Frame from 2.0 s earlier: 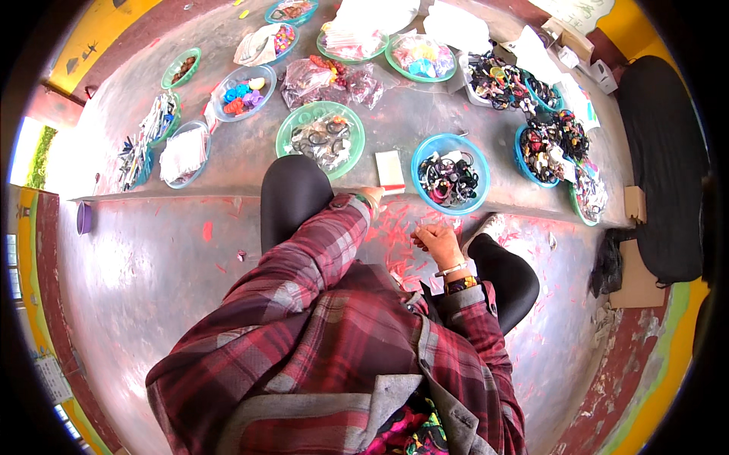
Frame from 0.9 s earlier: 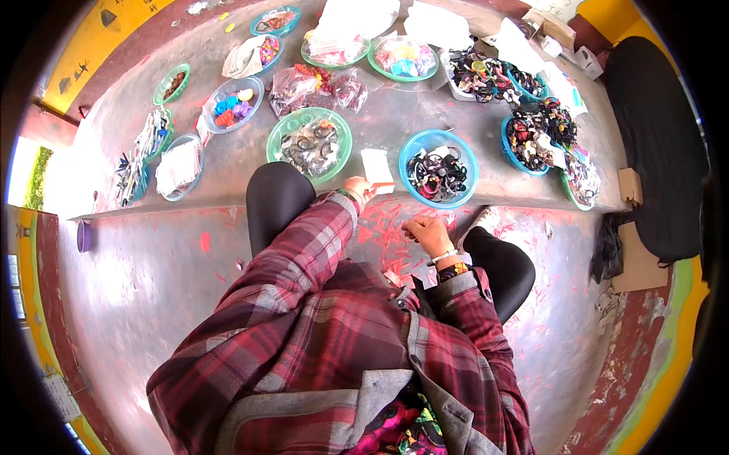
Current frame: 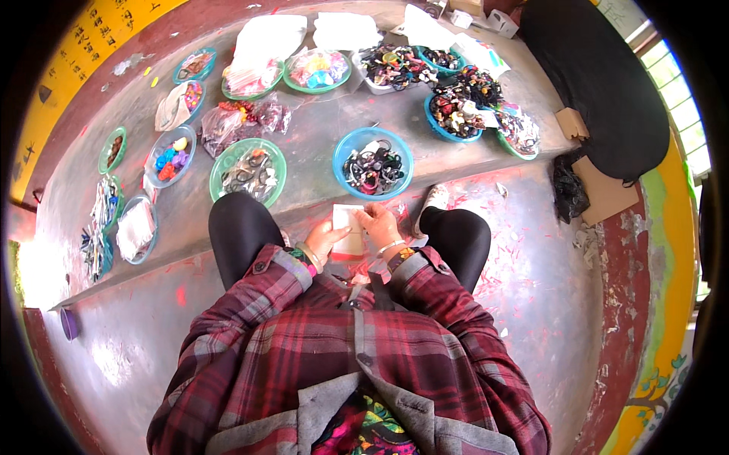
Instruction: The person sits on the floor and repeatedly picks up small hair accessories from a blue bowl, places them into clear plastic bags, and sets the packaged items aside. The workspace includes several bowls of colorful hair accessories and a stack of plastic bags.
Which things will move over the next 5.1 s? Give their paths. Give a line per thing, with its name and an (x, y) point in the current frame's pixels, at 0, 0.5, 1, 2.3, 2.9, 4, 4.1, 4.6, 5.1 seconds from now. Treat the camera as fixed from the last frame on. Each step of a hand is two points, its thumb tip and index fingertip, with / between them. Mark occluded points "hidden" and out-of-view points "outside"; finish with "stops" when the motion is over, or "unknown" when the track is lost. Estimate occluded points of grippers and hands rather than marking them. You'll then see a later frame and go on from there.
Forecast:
single clear plastic bag: hidden hidden hidden hidden hidden hidden hidden (359, 222) (385, 210)
right hand: (356, 211)/(358, 212) (355, 211)/(361, 217) (359, 209)/(368, 211) (355, 217)/(361, 216) (357, 216)/(354, 202) (360, 211)/(357, 212) (360, 210)/(358, 211) (370, 203)/(368, 205) (396, 191)/(393, 192)

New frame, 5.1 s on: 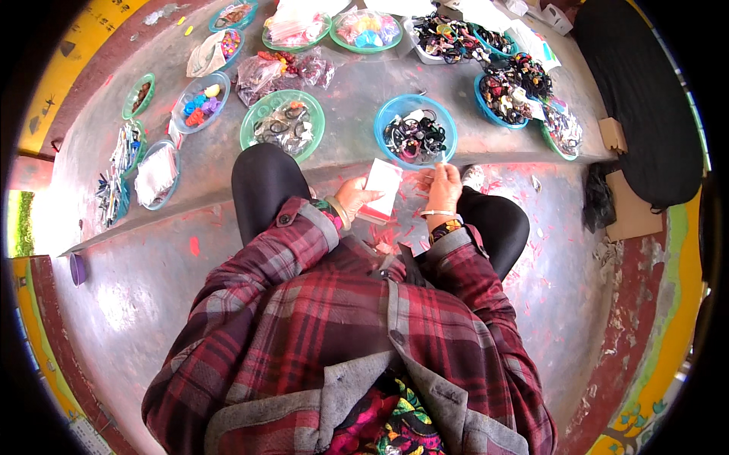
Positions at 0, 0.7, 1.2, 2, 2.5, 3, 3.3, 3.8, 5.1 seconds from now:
stack of plastic bags with red strip: (379, 190) (348, 134) stops
single clear plastic bag: (424, 182) (419, 166) (402, 164) (386, 185) (387, 185) (388, 186) (388, 186) (388, 186) (383, 176)
left hand: (382, 191)/(386, 184) (335, 152)/(329, 150) (387, 165)/(389, 167) (378, 174)/(378, 177) (380, 177)/(380, 179) (381, 182)/(383, 183) (381, 182)/(384, 183) (381, 182)/(384, 185) (382, 177)/(381, 179)
right hand: (439, 164)/(435, 165) (428, 167)/(424, 168) (423, 167)/(421, 166) (394, 185)/(391, 189) (393, 186)/(391, 189) (394, 187)/(393, 187) (393, 188)/(394, 188) (392, 187)/(394, 190) (395, 183)/(390, 184)

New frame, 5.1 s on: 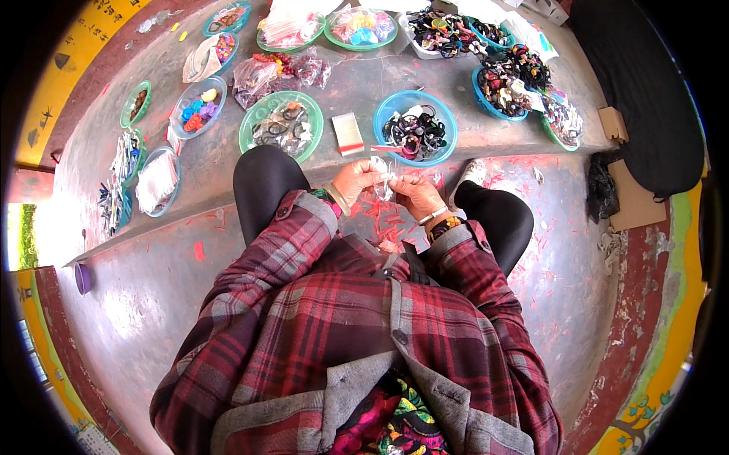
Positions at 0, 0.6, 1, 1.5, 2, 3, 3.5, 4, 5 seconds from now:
left hand: (382, 174)/(382, 177) (383, 177)/(385, 177) (383, 175)/(387, 177) (380, 174)/(385, 176) (387, 176)/(393, 178) (387, 189)/(391, 189) (386, 187)/(388, 187) (385, 182)/(389, 185) (375, 167)/(377, 170)

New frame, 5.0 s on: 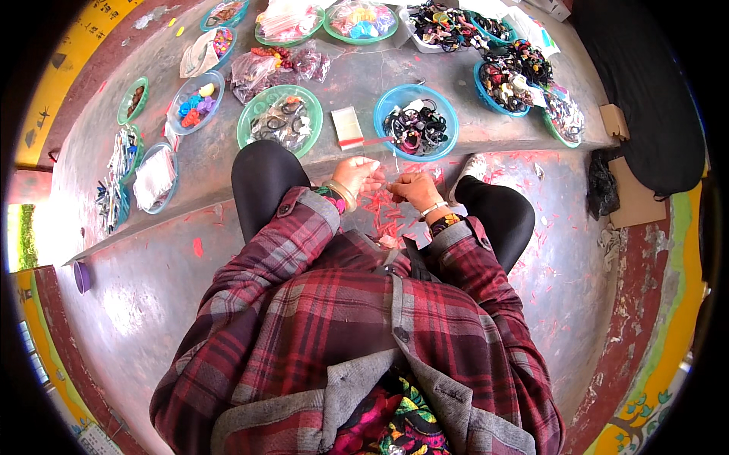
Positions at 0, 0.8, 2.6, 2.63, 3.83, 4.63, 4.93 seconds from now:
single clear plastic bag: (383, 163) (381, 170) (392, 169) (394, 169) (384, 182) (394, 172) (390, 166)
left hand: (376, 162)/(377, 165) (377, 162)/(386, 168) (382, 171)/(385, 170) (381, 170)/(384, 169) (386, 189)/(390, 188) (385, 181)/(390, 178) (385, 167)/(391, 162)
right hand: (390, 187)/(392, 191) (384, 190)/(383, 185) (398, 176)/(402, 174) (403, 172)/(406, 168) (392, 180)/(393, 179) (401, 174)/(400, 170) (397, 169)/(396, 164)

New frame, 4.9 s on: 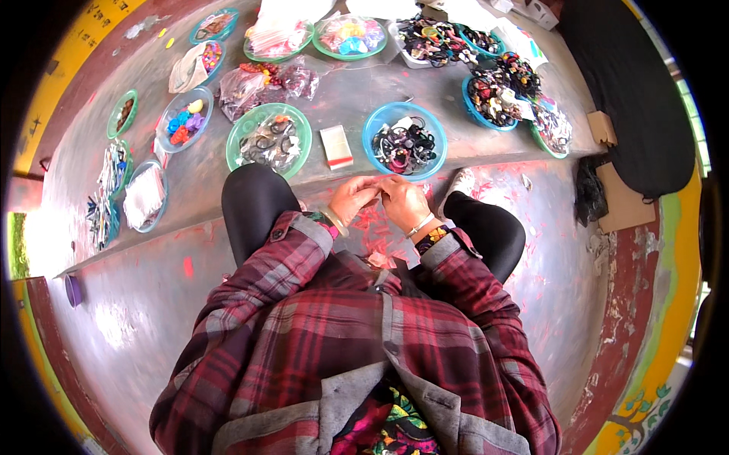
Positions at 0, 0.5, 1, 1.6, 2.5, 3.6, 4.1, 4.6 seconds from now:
single clear plastic bag: (378, 188) (359, 188) (355, 187) (360, 189) (361, 188) (363, 190) (362, 189) (372, 194)
black hair tie with small ornament: hidden hidden hidden hidden hidden (421, 124) (397, 141) (387, 191)
left hand: (373, 188)/(379, 183) (353, 178)/(361, 180) (353, 181)/(360, 183) (357, 184)/(363, 185) (356, 186)/(361, 188) (358, 186)/(363, 188) (359, 188)/(365, 188) (369, 194)/(373, 193)
right hand: (386, 191)/(385, 186) (372, 192)/(363, 175) (396, 160)/(395, 160) (398, 160)/(403, 165) (433, 130)/(432, 128) (417, 126)/(415, 119) (399, 149)/(392, 145) (385, 187)/(382, 183)

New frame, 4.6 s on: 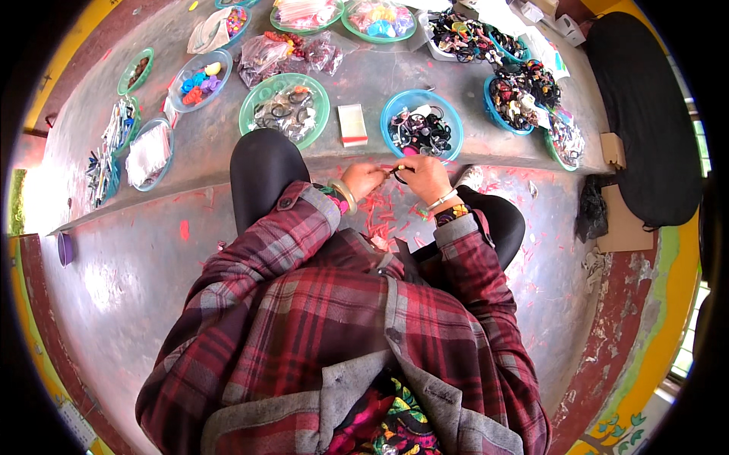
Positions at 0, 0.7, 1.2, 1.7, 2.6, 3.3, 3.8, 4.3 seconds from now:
black hair tie with small ornament: (401, 174) (398, 182) (395, 182) (393, 185) (387, 182) (389, 181) stops
left hand: (380, 175)/(385, 175) (383, 177)/(391, 176) (384, 175)/(394, 174) (383, 175)/(394, 174) (382, 177)/(395, 172) (386, 182)/(401, 170) (386, 176)/(398, 167) (386, 175)/(398, 165)
right hand: (400, 170)/(397, 165) (400, 174)/(395, 171) (400, 177)/(395, 174) (400, 180)/(395, 180) (396, 179)/(393, 177) (393, 182)/(394, 179) (400, 170)/(399, 168) (400, 170)/(398, 167)

